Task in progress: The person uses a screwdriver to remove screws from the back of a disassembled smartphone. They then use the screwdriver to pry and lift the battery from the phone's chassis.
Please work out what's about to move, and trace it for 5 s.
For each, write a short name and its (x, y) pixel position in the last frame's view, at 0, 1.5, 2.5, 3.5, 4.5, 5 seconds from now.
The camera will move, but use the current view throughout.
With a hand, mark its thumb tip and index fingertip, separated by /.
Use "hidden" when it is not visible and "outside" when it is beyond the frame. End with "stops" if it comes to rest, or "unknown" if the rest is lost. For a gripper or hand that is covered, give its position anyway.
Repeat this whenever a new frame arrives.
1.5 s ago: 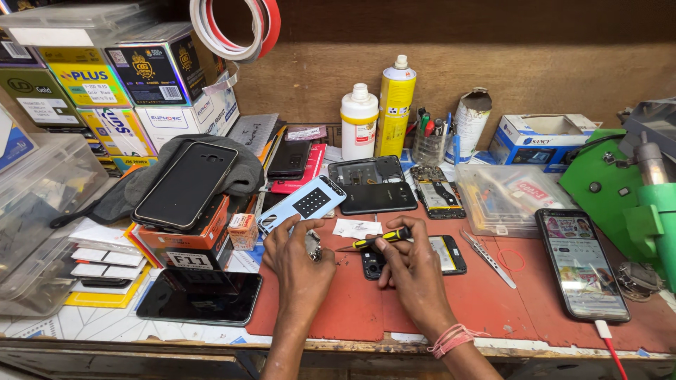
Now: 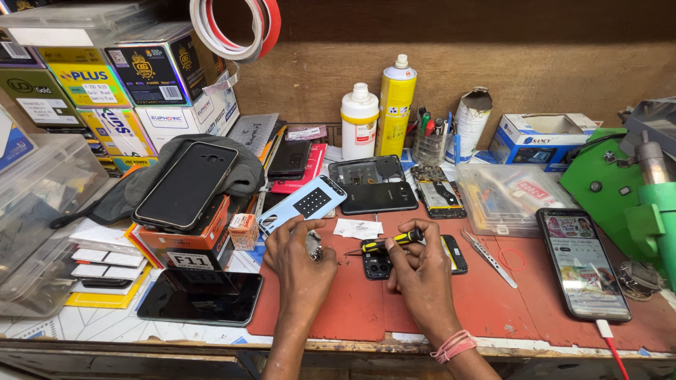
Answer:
yellow and black screwdriver: (387, 243) (443, 244) (438, 247) stops
left hand: (327, 253)/(323, 225) (373, 278)/(377, 264) (373, 275)/(375, 261) (371, 275)/(382, 252) stops
right hand: (388, 244)/(401, 233) (448, 240)/(471, 218) (437, 242)/(461, 223) (437, 243)/(462, 222) (441, 242)/(463, 215) (440, 243)/(463, 214)

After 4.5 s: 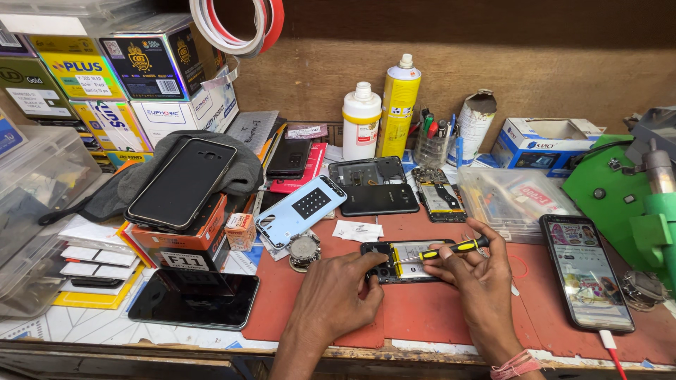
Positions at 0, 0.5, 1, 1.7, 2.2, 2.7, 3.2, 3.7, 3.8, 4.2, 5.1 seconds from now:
yellow and black screwdriver: (441, 252) (441, 252) (439, 252) (439, 253) (439, 253) (439, 254) (439, 254) (453, 250) (453, 249) (451, 239) (436, 243)
right hand: (446, 249)/(468, 222) (444, 249)/(468, 221) (443, 249)/(467, 220) (444, 250)/(468, 220) (443, 251)/(467, 220) (444, 251)/(467, 220) (444, 251)/(468, 220) (457, 249)/(488, 221) (458, 248)/(486, 220) (445, 240)/(497, 213) (429, 243)/(468, 209)

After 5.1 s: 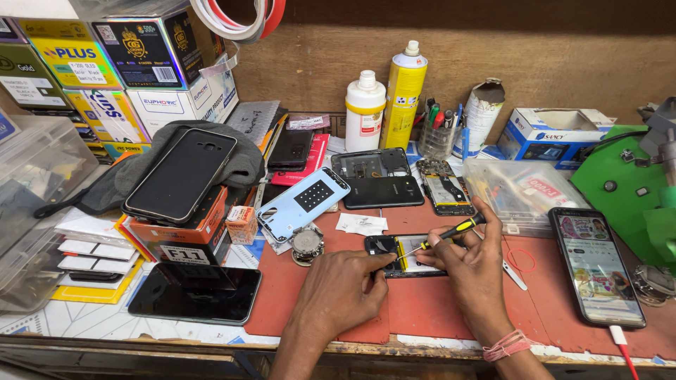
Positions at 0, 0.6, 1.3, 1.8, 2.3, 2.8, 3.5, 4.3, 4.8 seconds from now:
yellow and black screwdriver: (441, 236) (443, 235) (447, 235) (445, 237) (444, 238) (444, 237) (412, 228) (408, 223) (404, 224)
right hand: (434, 236)/(475, 202) (432, 238)/(476, 196) (438, 237)/(482, 198) (436, 236)/(479, 201) (435, 239)/(477, 201) (434, 239)/(476, 202) (403, 242)/(411, 185) (398, 231)/(405, 195) (404, 236)/(388, 176)

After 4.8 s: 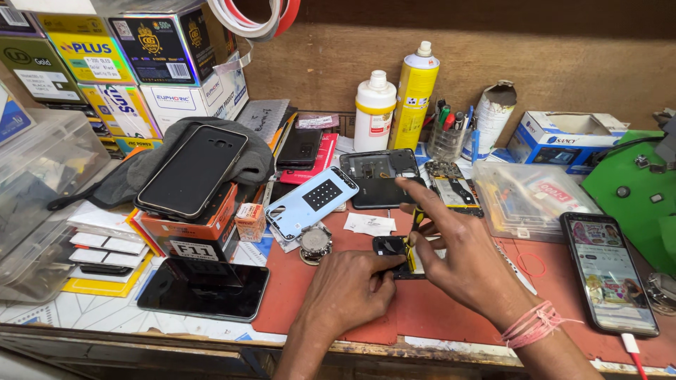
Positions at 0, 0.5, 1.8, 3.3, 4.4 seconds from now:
yellow and black screwdriver: (415, 224) (420, 222) (422, 222) (423, 224) (442, 228)
left hand: (387, 277)/(400, 260) (388, 278)/(397, 258) (386, 277)/(395, 258) (386, 275)/(395, 257) (293, 231)/(312, 226)
right hand: (415, 237)/(400, 175) (407, 230)/(404, 184) (413, 230)/(413, 181) (413, 243)/(416, 186) (431, 237)/(453, 202)

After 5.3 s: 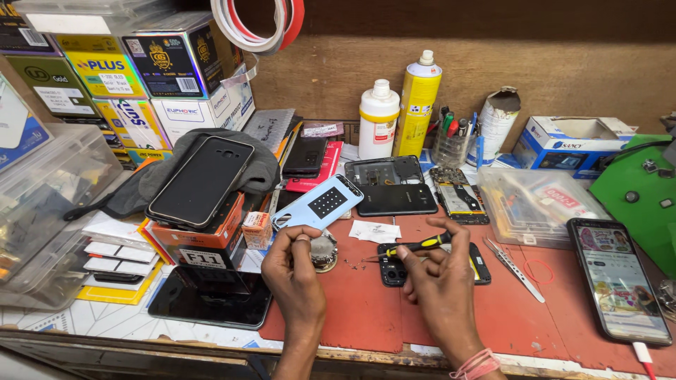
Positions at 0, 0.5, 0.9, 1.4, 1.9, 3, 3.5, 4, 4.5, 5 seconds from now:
yellow and black screwdriver: (410, 248) (404, 252) (459, 241) (471, 258) (470, 262) (468, 265) stops
left hand: (300, 237)/(318, 237) (307, 237)/(326, 238) (377, 264)/(381, 263) (394, 288)/(396, 275) (385, 291)/(393, 271) (385, 290)/(393, 272) (396, 295)/(406, 280) stops
right hand: (403, 252)/(429, 226) (391, 258)/(415, 233) (458, 241)/(490, 222) (469, 257)/(496, 232) (465, 259)/(491, 234) (463, 267)/(491, 236) (464, 267)/(490, 236) (465, 268)/(491, 237) (465, 268)/(492, 238) (457, 263)/(488, 231)

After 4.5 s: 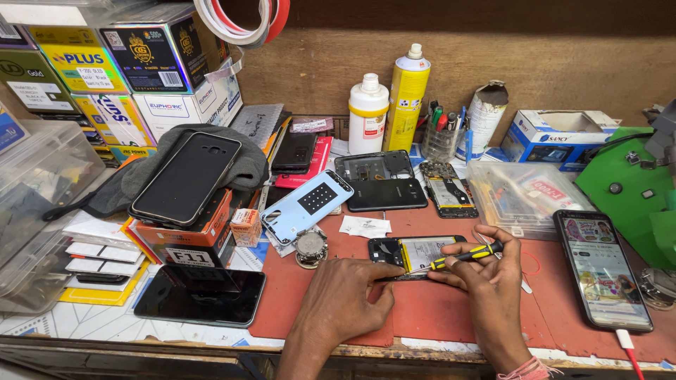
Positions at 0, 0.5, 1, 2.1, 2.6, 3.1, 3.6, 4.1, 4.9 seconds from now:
yellow and black screwdriver: (456, 259) (452, 258) (419, 246) (425, 242) (417, 238) (412, 235) (411, 235) (416, 236) (420, 241)
left hand: (389, 292)/(396, 273) (390, 289)/(400, 275) (387, 290)/(398, 276) (382, 277)/(380, 260) (382, 276)/(381, 259) (381, 276)/(379, 262) (382, 276)/(379, 262) (383, 279)/(379, 262) (385, 281)/(378, 263)
right hand: (454, 260)/(480, 230) (447, 256)/(476, 223) (411, 256)/(416, 193) (409, 245)/(422, 207) (404, 255)/(415, 203) (399, 249)/(404, 199) (406, 251)/(400, 197) (403, 249)/(404, 195) (403, 254)/(410, 203)

